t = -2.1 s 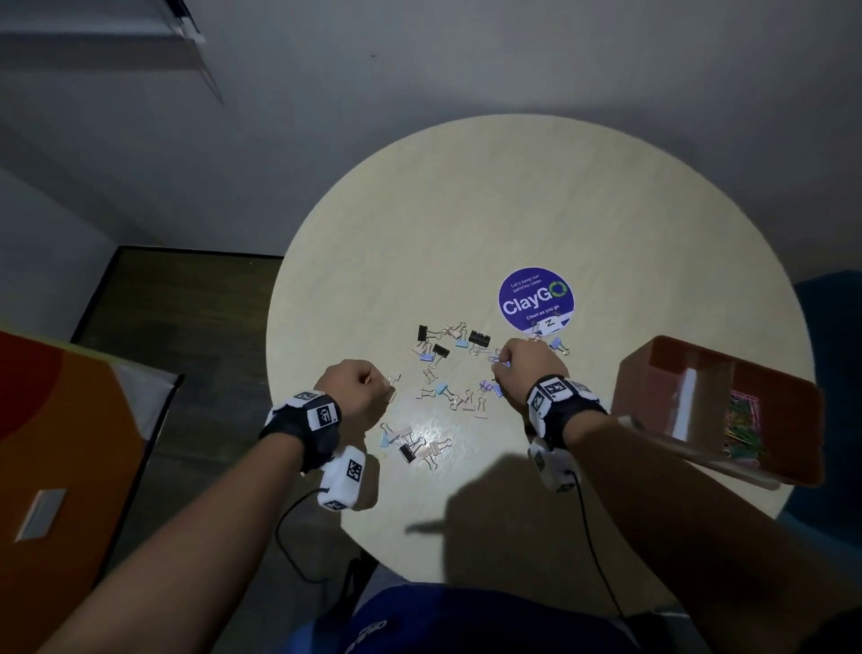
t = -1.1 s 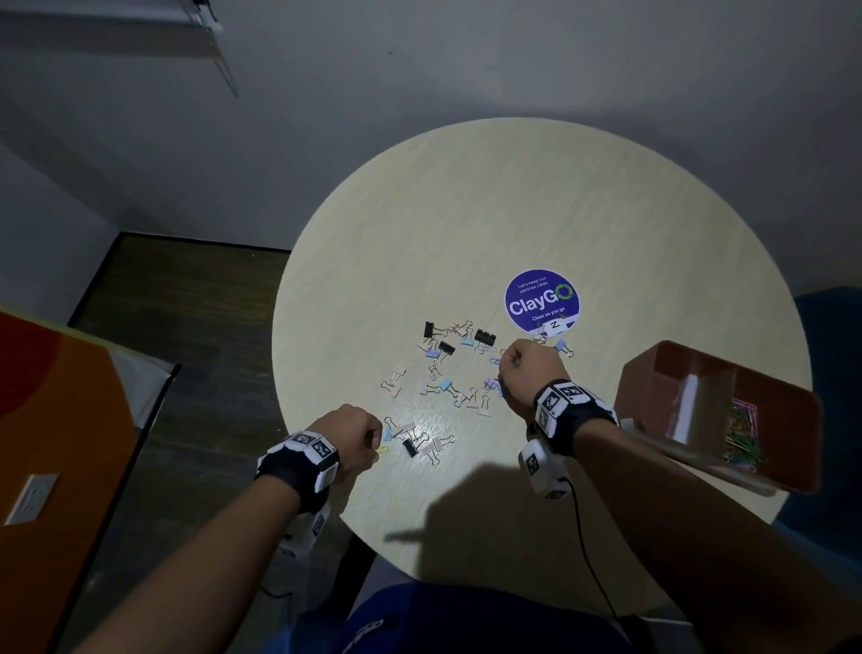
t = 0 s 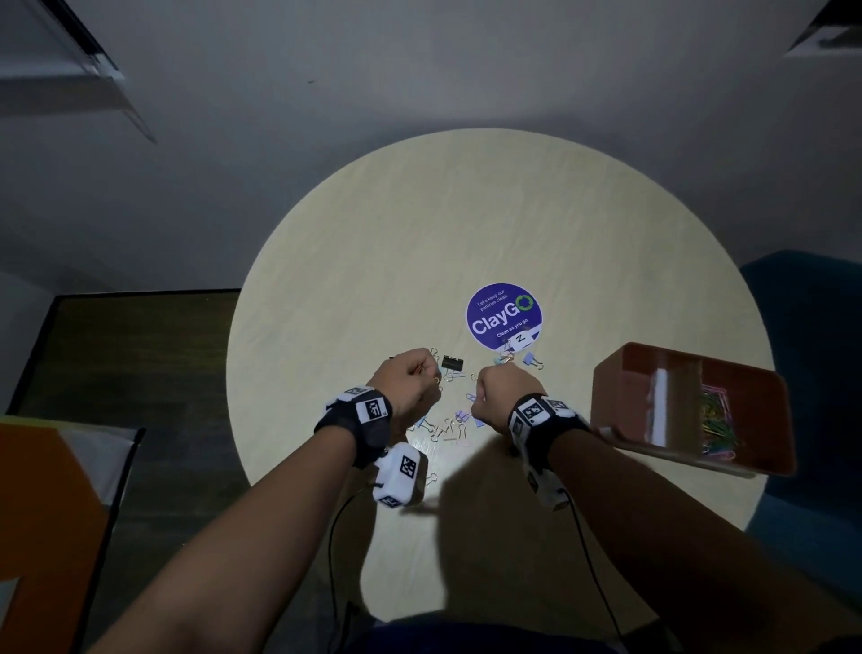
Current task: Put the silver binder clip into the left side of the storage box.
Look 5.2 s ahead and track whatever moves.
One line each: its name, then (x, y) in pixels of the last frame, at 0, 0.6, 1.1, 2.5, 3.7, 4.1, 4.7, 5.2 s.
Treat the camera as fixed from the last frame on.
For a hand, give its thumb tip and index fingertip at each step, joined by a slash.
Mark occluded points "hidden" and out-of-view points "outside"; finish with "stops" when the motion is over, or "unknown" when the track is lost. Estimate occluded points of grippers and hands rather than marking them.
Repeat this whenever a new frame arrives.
black binder clip: hidden hidden (518, 447) (518, 447) (518, 447) (518, 447) (518, 447) (508, 430)
left hand: (425, 390)/(429, 385) (468, 371)/(457, 377) (460, 368)/(458, 359) (492, 366)/(494, 381) (750, 418)/(749, 404) (734, 414)/(737, 410) (452, 441)/(457, 437) (384, 468)/(393, 446)
right hand: (483, 396)/(485, 392) (504, 378)/(512, 379) (497, 384)/(512, 392) (560, 401)/(533, 398) (771, 432)/(755, 421) (752, 416)/(745, 414) (553, 421)/(540, 421) (510, 444)/(499, 420)

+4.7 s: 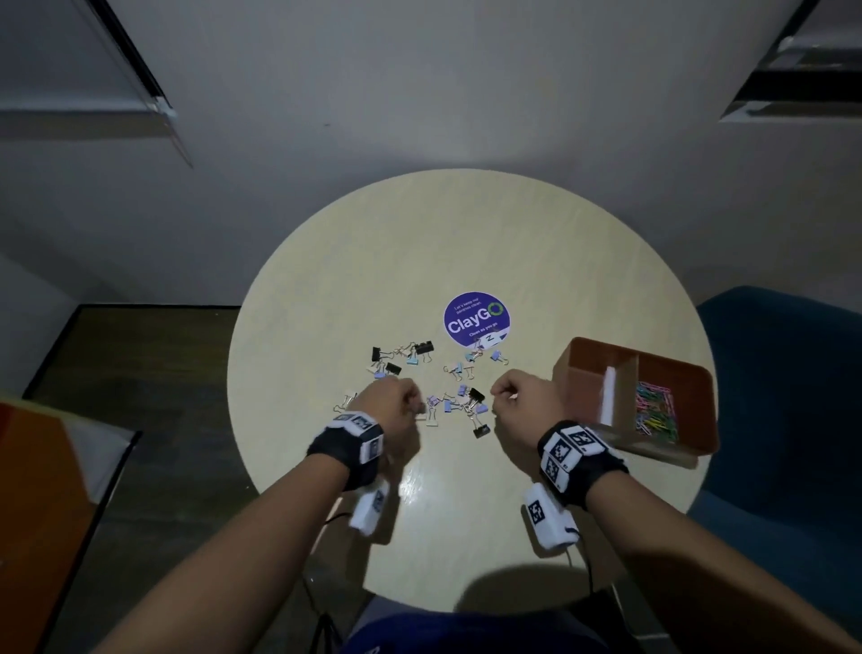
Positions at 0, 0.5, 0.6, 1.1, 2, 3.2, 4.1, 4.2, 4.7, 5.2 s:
black binder clip: (481, 430) (473, 414) (473, 415) (478, 423) (476, 426) hidden hidden hidden hidden hidden
black binder clip: (477, 395) (477, 395) (477, 395) (477, 395) (477, 395) (477, 395) (477, 395) (477, 395) (477, 395) (459, 405)
left hand: (419, 412)/(423, 409) (359, 440)/(370, 422) (361, 427)/(372, 418) (359, 439)/(381, 440) (371, 434)/(377, 425) (423, 411)/(426, 407) (564, 380)/(577, 369) (535, 384)/(544, 380) (396, 457)/(392, 441) (365, 458)/(379, 447)
right hand: (506, 396)/(495, 395) (474, 425)/(465, 404) (472, 424)/(466, 405) (471, 429)/(469, 411) (469, 430)/(469, 413) (489, 424)/(480, 420) (630, 383)/(623, 382) (627, 380)/(617, 380) (500, 405)/(489, 409) (464, 420)/(452, 399)

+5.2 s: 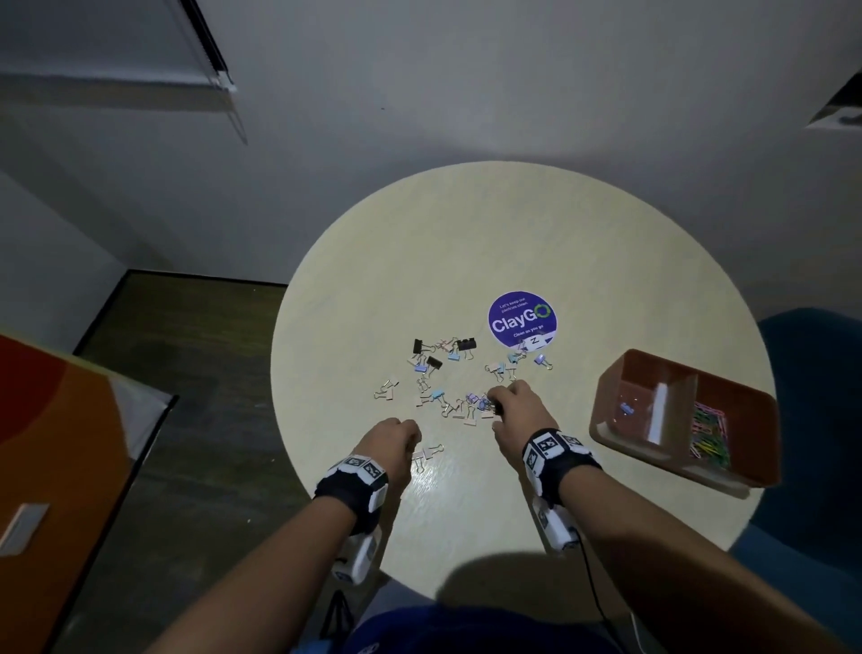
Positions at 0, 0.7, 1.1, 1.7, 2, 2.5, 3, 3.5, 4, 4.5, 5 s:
black binder clip: (497, 406) (508, 412) (506, 409) (567, 375) hidden hidden hidden hidden hidden hidden hidden
left hand: (402, 450)/(416, 440) (393, 439)/(401, 437) (403, 439)/(409, 435) (501, 381)/(504, 369) (629, 380)/(637, 361) (513, 378)/(521, 383) (432, 414)/(445, 403) (440, 413)/(447, 408) (426, 412)/(436, 407) (428, 418)/(433, 407) (503, 378)/(500, 372)
right hand: (504, 422)/(492, 400) (517, 423)/(504, 411) (516, 416)/(505, 410) (561, 381)/(560, 376) (649, 391)/(659, 390) (596, 390)/(591, 389) (505, 430)/(493, 415) (499, 414)/(498, 405) (474, 419)/(463, 410) (496, 421)/(480, 413) (549, 393)/(542, 386)

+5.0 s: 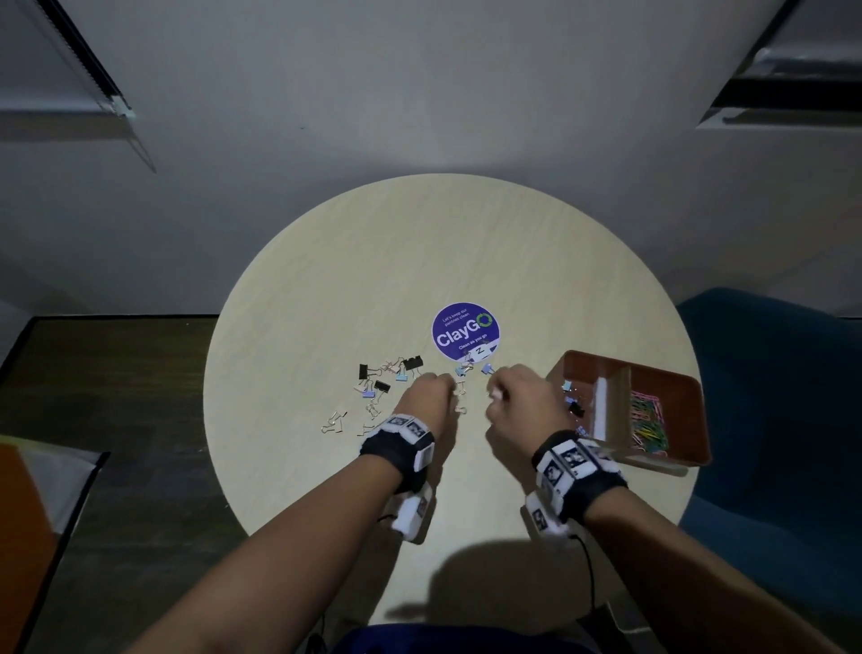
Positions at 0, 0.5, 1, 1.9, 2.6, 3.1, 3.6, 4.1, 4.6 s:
left hand: (451, 395)/(448, 389) (565, 387)/(574, 372) (414, 467)/(417, 452) (356, 455)/(372, 443) (368, 476)/(374, 471) (432, 431)/(428, 432) (582, 385)/(579, 375) (412, 421)/(412, 422) (330, 428)/(343, 422)
right hand: (496, 406)/(489, 400) (604, 413)/(592, 390) (499, 406)/(489, 406) (441, 420)/(436, 418) (434, 446)/(420, 446) (493, 394)/(486, 386) (611, 403)/(599, 395) (497, 397)/(485, 396) (432, 424)/(418, 418)

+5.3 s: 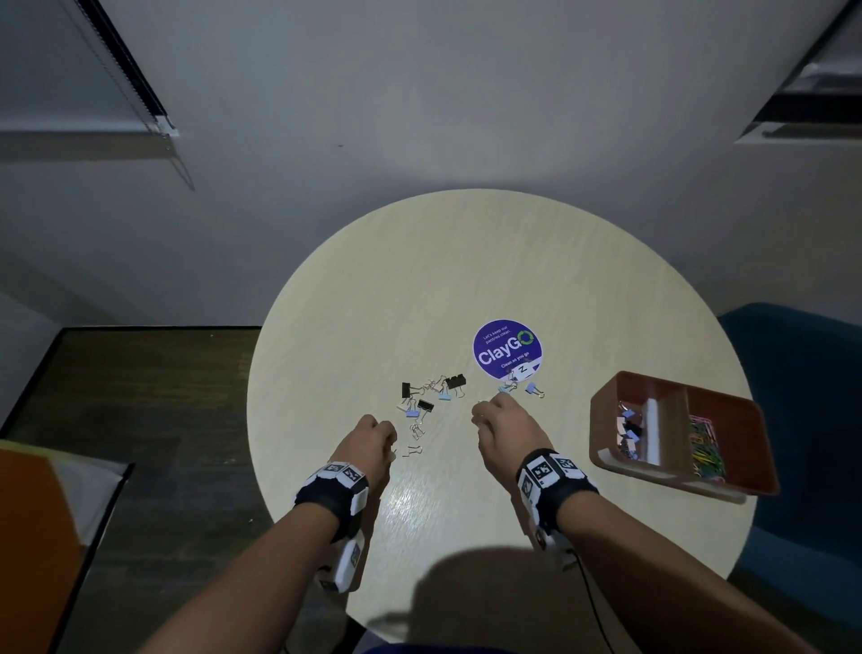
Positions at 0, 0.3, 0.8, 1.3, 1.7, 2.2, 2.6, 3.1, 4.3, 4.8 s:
black binder clip: (405, 390) (405, 390) (405, 390) (405, 390) (405, 390) (405, 390) (405, 390) (405, 390) (431, 411) (430, 413)
left hand: (386, 448)/(391, 439) (389, 451)/(396, 446) (407, 453)/(410, 448) (410, 454)/(420, 448) (424, 460)/(427, 455) (492, 454)/(494, 445) (661, 411)/(653, 391) (507, 402)/(509, 402) (424, 429)/(431, 422) (485, 416)/(488, 418)
right hand: (486, 419)/(478, 420) (515, 432)/(502, 422) (498, 437)/(503, 435) (501, 438)/(490, 433) (520, 450)/(510, 446) (576, 402)/(563, 398) (667, 415)/(665, 411) (598, 396)/(584, 396) (520, 429)/(507, 429) (561, 412)/(546, 403)

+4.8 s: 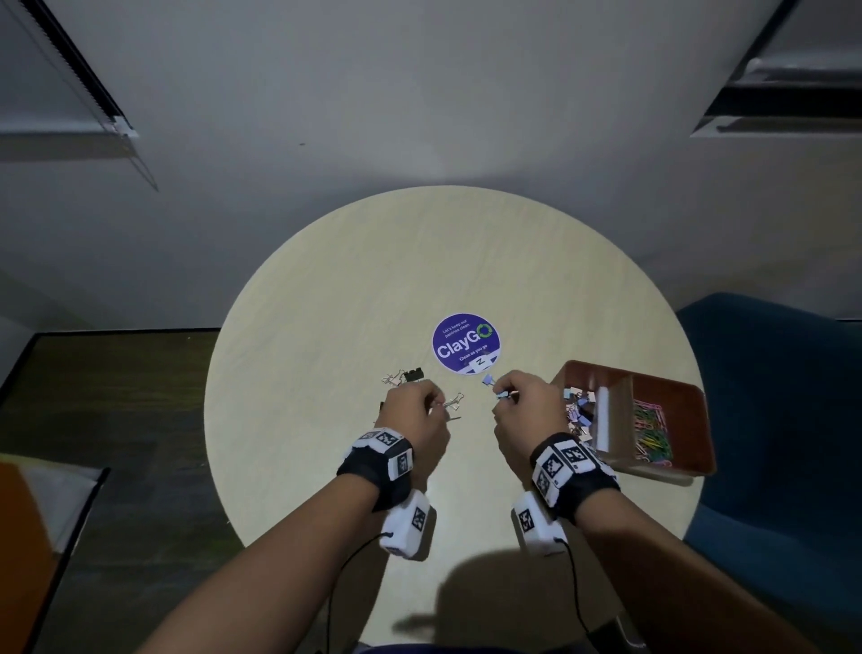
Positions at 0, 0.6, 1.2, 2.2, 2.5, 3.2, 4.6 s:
purple binder clip: (488, 380) hidden hidden hidden (467, 390) hidden hidden
light blue binder clip: (438, 413) (438, 413) (438, 413) (438, 413) (438, 413) (438, 413) (412, 426)
left hand: (436, 407)/(439, 409) (546, 402)/(551, 404) (377, 420)/(374, 410) (387, 391)/(389, 391) (390, 387)/(388, 392) (579, 391)/(573, 382) (394, 463)/(406, 450)
right hand: (509, 401)/(495, 393) (616, 418)/(601, 410) (494, 405)/(476, 380) (463, 411)/(456, 405) (469, 391)/(463, 389) (609, 406)/(606, 399) (415, 424)/(410, 422)

